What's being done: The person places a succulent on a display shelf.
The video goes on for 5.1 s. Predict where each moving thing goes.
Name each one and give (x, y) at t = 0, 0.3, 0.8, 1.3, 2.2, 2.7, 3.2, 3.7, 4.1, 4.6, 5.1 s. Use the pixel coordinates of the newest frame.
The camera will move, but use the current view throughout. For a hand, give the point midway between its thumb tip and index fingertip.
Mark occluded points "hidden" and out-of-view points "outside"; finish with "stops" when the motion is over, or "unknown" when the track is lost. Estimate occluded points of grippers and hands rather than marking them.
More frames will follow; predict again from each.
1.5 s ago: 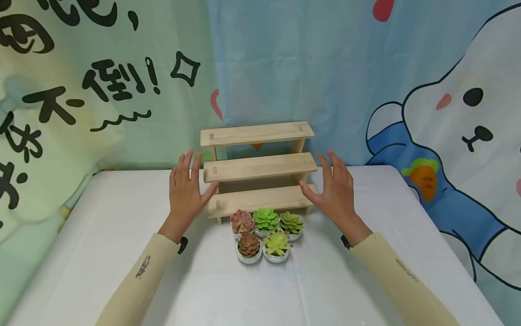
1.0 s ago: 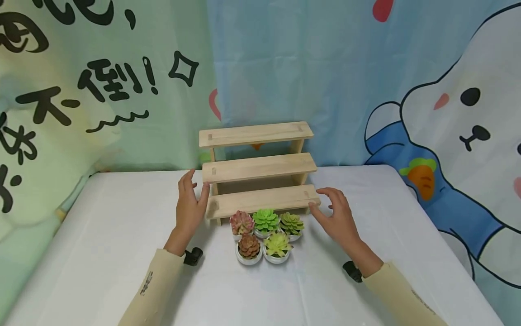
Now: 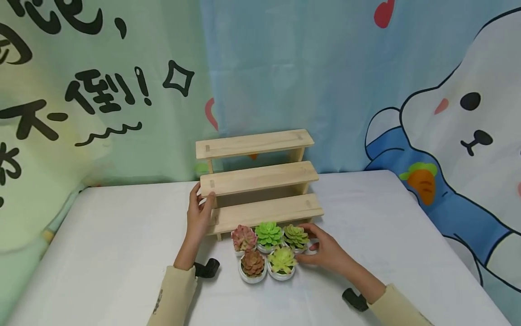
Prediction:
dark green succulent in round white pot: (296, 239) (297, 239) (296, 238) (297, 238) (304, 226) (297, 202) (286, 189) (277, 172) (269, 155) (254, 145) (240, 137)
right hand: (310, 235) (308, 236) (309, 234) (310, 233) (318, 221) (312, 199) (302, 184) (295, 169) (287, 154) (272, 145) (260, 137)

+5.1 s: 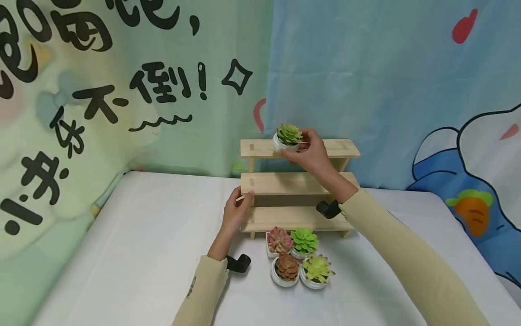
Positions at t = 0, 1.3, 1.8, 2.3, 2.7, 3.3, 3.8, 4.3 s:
dark green succulent in round white pot: (287, 139) (273, 137) stops
right hand: (304, 142) (290, 142) (297, 143) (308, 143) (314, 148) (334, 169) (354, 194) (351, 225)

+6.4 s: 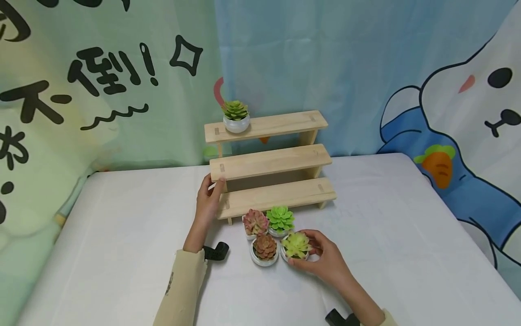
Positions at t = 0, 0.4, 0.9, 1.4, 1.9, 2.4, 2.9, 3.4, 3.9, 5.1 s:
yellow-green succulent in round white pot: (296, 247) (300, 247) (306, 243) (310, 231) (310, 215) (311, 193) (308, 164) (300, 136) (298, 118) (287, 113)
right hand: (309, 239) (314, 239) (318, 234) (323, 224) (323, 209) (324, 188) (322, 160) (313, 135) (310, 117) (300, 113)

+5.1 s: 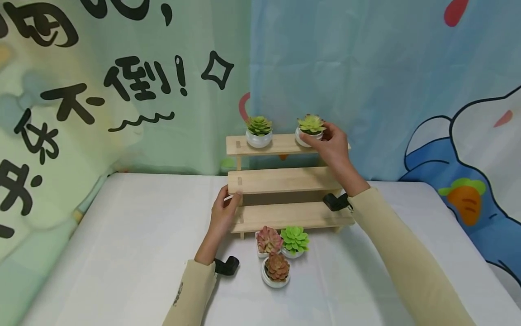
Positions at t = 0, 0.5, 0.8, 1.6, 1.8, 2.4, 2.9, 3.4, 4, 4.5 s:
brown succulent in round white pot: (276, 271) (276, 271) (276, 271) (276, 271) (276, 271) (276, 271) (276, 271) (276, 269) (277, 271) (286, 266)
right hand: (322, 131) (336, 129) (346, 133) (345, 182) (340, 194) (320, 236) (296, 262) (292, 264) (293, 266) (301, 261)

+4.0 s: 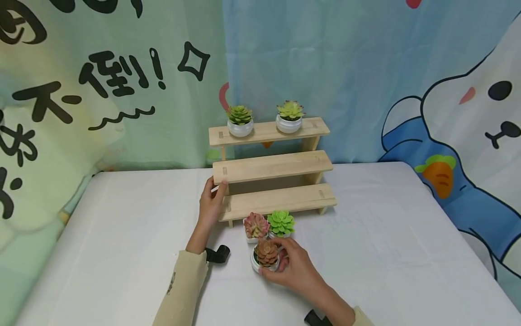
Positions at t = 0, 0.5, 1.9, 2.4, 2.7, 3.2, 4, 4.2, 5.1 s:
brown succulent in round white pot: (265, 255) (272, 249) (272, 160) (262, 154) (254, 156) (250, 159) stops
right hand: (281, 249) (286, 243) (288, 157) (278, 152) (270, 154) (266, 156) (270, 155) (274, 157) (300, 180)

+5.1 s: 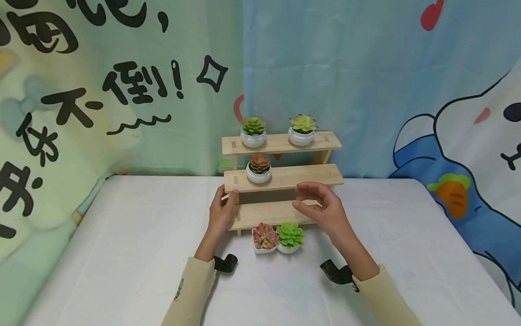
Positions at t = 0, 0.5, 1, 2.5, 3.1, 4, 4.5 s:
bright green succulent in round white pot: (290, 237) (290, 237) (290, 237) (293, 238) (302, 236) (318, 204) (318, 179)
right hand: (310, 191) (313, 213) (309, 236) (309, 235) (316, 231) (331, 201) (332, 176)

